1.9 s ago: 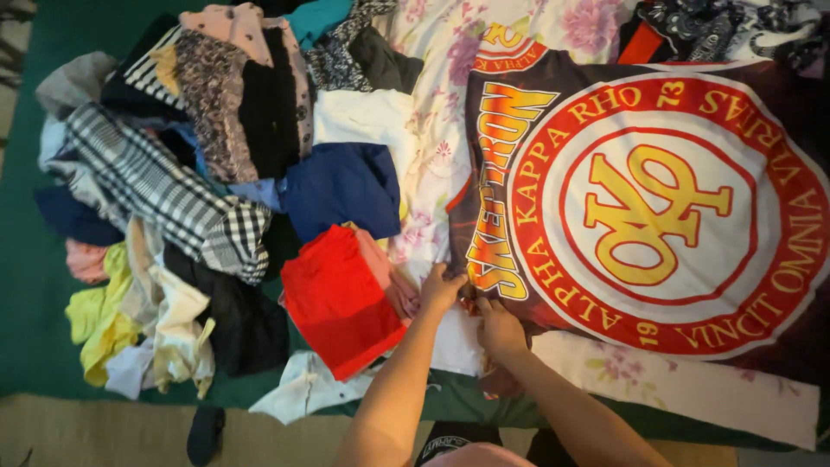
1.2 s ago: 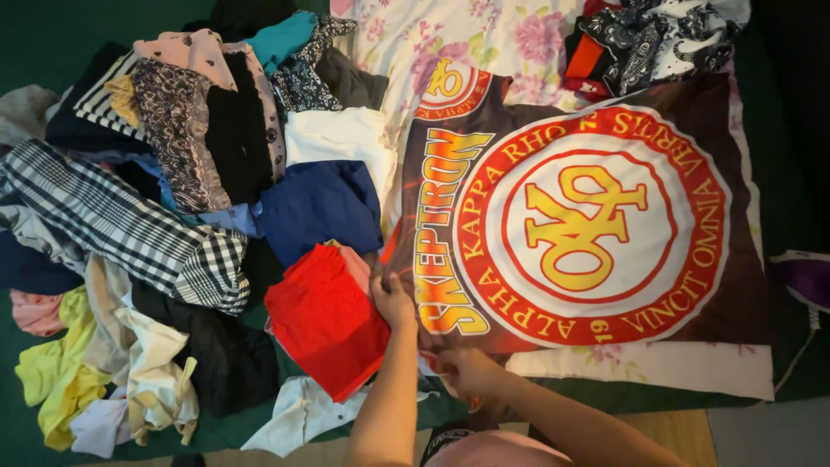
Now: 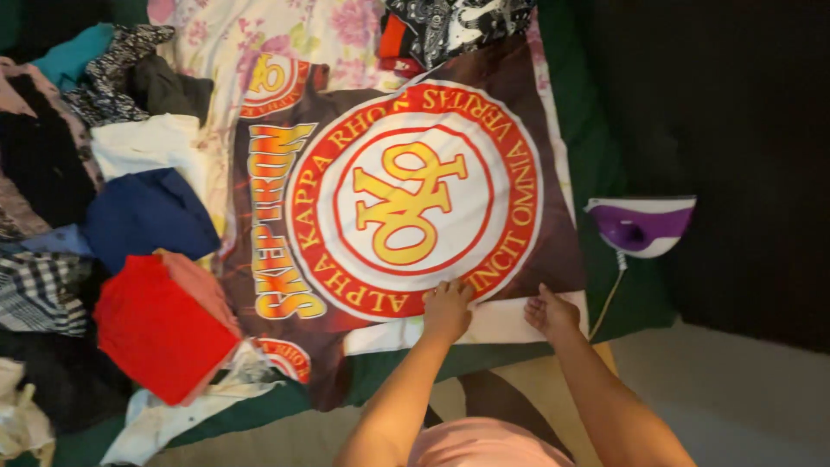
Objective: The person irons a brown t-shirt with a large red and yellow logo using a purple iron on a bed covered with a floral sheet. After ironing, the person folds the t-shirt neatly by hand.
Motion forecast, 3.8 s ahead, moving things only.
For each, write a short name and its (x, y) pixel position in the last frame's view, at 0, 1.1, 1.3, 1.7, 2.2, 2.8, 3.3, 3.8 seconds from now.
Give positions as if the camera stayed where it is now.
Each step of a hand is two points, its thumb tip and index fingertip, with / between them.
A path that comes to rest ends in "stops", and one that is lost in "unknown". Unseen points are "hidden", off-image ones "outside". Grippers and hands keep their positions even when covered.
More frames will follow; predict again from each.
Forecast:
brown t-shirt with red and yellow logo: (399, 205) (410, 217) (397, 226) (391, 237) (391, 237) (383, 237) (401, 212) (384, 224)
left hand: (467, 313)/(470, 291) (321, 357)/(317, 346) (286, 375)/(274, 374) (295, 380)/(293, 382) (295, 406)/(296, 403) (266, 326)/(271, 312) (287, 256)/(287, 257) (254, 285)/(238, 279)
right hand: (541, 284)/(538, 297) (410, 326)/(411, 321) (361, 357)/(363, 354) (330, 372)/(342, 366) (331, 413)/(340, 397) (355, 292)/(356, 292) (347, 222)/(350, 228) (337, 279)/(359, 272)

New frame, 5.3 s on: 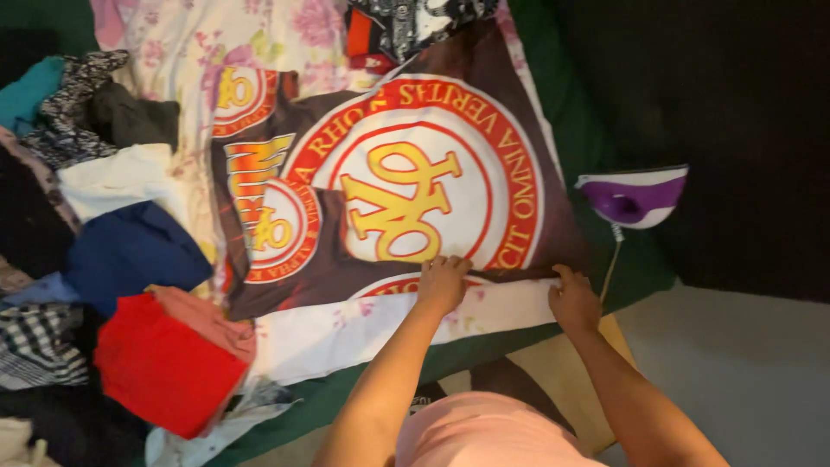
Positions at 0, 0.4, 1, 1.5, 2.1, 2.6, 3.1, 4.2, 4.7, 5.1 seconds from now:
brown t-shirt with red and yellow logo: (396, 192) (413, 184) (419, 186) (409, 185) (397, 175) (396, 182) (372, 183) (393, 184) (399, 181) (406, 168)
left hand: (462, 282)/(469, 266) (487, 269)/(489, 262) (475, 222)/(471, 209) (444, 260)/(440, 239) (293, 266)/(288, 254) (293, 275)/(296, 242) (254, 250)/(232, 205) (254, 289)/(238, 271) (406, 228)/(404, 219) (411, 216)/(411, 210)
right hand: (556, 287)/(556, 272) (593, 256)/(589, 246) (577, 202)/(585, 178) (523, 239)/(523, 221) (373, 246)/(372, 233) (357, 247)/(355, 225) (322, 235)/(315, 191) (416, 266)/(415, 251) (539, 203)/(541, 190) (559, 183)/(565, 181)

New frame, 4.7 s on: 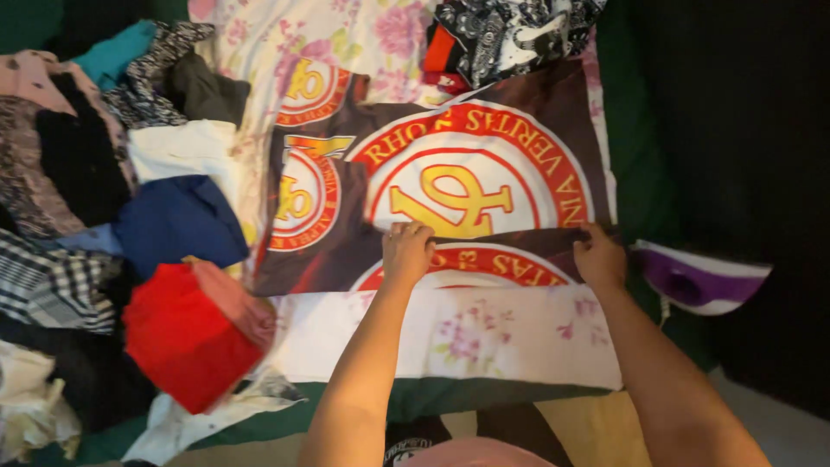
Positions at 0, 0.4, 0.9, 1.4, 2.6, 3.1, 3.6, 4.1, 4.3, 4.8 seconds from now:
brown t-shirt with red and yellow logo: (434, 195) (444, 183) (449, 180) (444, 181) (437, 174) (416, 166) (427, 188) (434, 188) (436, 187) (447, 180)
left hand: (433, 246)/(432, 235) (440, 234)/(441, 227) (464, 237)/(461, 221) (411, 285)/(403, 263) (285, 168)/(285, 165) (272, 202)/(265, 195) (279, 257)/(262, 234) (437, 247)/(440, 224) (469, 255)/(472, 228) (438, 253)/(423, 225)
right hand: (577, 245)/(581, 231) (602, 228)/(609, 227) (589, 224)/(599, 213) (495, 270)/(489, 249) (371, 179)/(374, 172) (352, 196)/(362, 176) (377, 255)/(377, 239) (558, 217)/(563, 203) (570, 219)/(573, 213) (567, 243)/(574, 227)

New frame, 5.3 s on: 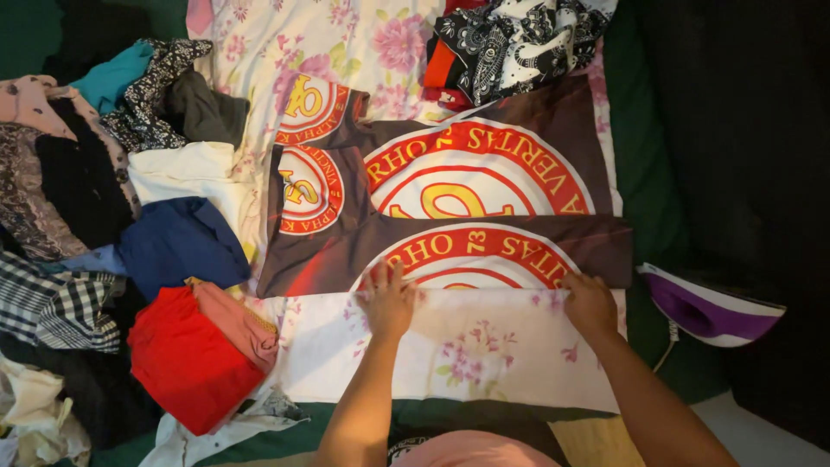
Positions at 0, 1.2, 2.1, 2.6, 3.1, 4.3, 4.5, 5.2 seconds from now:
brown t-shirt with red and yellow logo: (444, 201) (451, 213) (437, 208) (424, 210) (431, 212) (430, 211) (428, 208) (419, 209)
left hand: (414, 287)/(401, 263) (412, 233)/(414, 228) (340, 292)/(336, 269) (275, 279)/(255, 266) (278, 296)/(275, 279) (286, 280)/(290, 277) (283, 272)/(286, 262) (280, 271)/(258, 239)
right hand: (570, 293)/(564, 287) (555, 298)/(551, 287) (435, 303)/(430, 273) (366, 308)/(362, 298) (361, 320)/(354, 305) (368, 286)/(359, 277) (373, 280)/(366, 269) (364, 286)/(361, 256)

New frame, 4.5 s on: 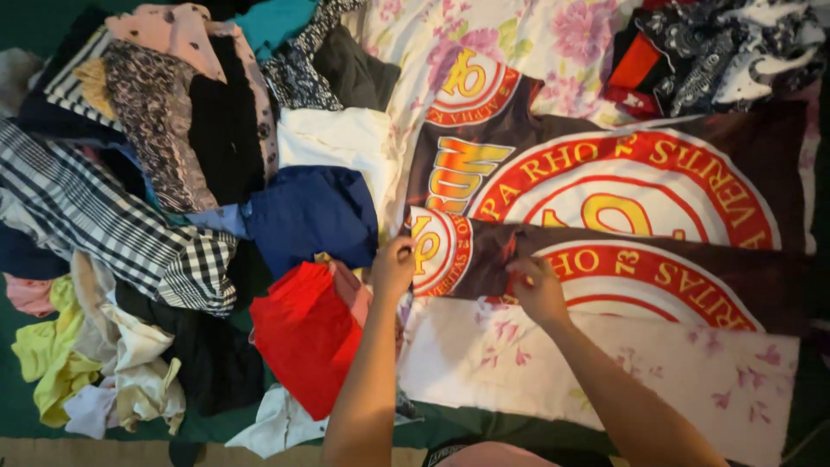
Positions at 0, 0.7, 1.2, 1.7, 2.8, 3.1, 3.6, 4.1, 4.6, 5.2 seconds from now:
brown t-shirt with red and yellow logo: (600, 211) (598, 213) (596, 217) (612, 212) (602, 235) (611, 235) (616, 250) (599, 253) (634, 254) (617, 250)
left hand: (411, 258)/(415, 248) (415, 257)/(404, 221) (455, 292)/(467, 266) (574, 315)/(585, 284) (622, 158)/(631, 132) (617, 171)/(626, 158) (623, 254)/(622, 255) (609, 279)/(610, 279) (647, 249)/(653, 241) (624, 264)/(630, 254)
right hand: (515, 282)/(510, 269) (507, 287)/(509, 254) (626, 322)/(639, 298) (637, 326)/(634, 300) (782, 158)/(772, 143) (813, 176)/(807, 178) (775, 292)/(778, 281) (753, 319)/(754, 307) (826, 268)/outside (803, 276)/(803, 251)

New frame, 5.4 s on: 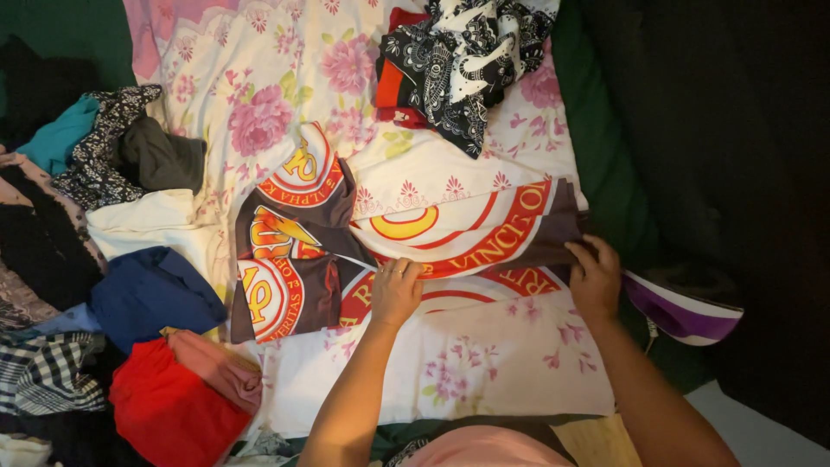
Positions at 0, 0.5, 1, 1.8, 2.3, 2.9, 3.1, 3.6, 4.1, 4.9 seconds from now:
brown t-shirt with red and yellow logo: (409, 258) (412, 261) (397, 257) (407, 262) (384, 263) (384, 269) (390, 270) (403, 256) (386, 254) (399, 257)
left hand: (419, 276)/(421, 271) (422, 301)/(424, 285) (341, 273)/(340, 261) (316, 160)/(292, 137) (286, 174)/(284, 167) (259, 350)/(259, 343) (266, 362)/(269, 354) (242, 240)/(241, 247) (219, 251)/(223, 257) (201, 243)/(209, 253)
right hand: (582, 265)/(567, 244) (552, 273)/(542, 246) (469, 256)/(468, 242) (350, 192)/(361, 187) (312, 200)/(328, 197) (316, 341)/(312, 330) (332, 338)/(330, 330) (328, 255)/(326, 239) (330, 265)/(335, 222) (349, 229)/(351, 226)

